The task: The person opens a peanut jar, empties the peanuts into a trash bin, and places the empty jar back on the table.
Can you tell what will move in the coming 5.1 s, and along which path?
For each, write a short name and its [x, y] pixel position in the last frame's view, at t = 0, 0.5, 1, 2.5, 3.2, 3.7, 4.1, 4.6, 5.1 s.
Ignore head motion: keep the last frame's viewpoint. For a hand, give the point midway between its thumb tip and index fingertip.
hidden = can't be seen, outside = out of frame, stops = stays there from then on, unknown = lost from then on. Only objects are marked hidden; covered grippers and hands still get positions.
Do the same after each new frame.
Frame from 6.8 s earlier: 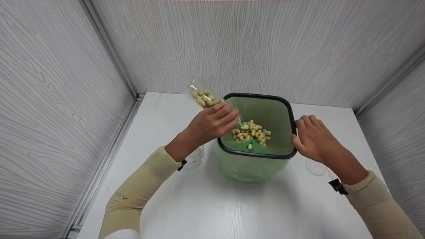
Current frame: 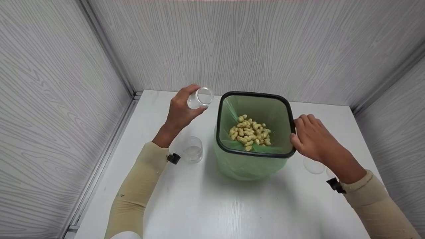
tall clear plastic jar: [199, 99] [191, 102] [188, 109] [189, 120] stops
left hand: [200, 94] [191, 96] [187, 101] [187, 112] stops

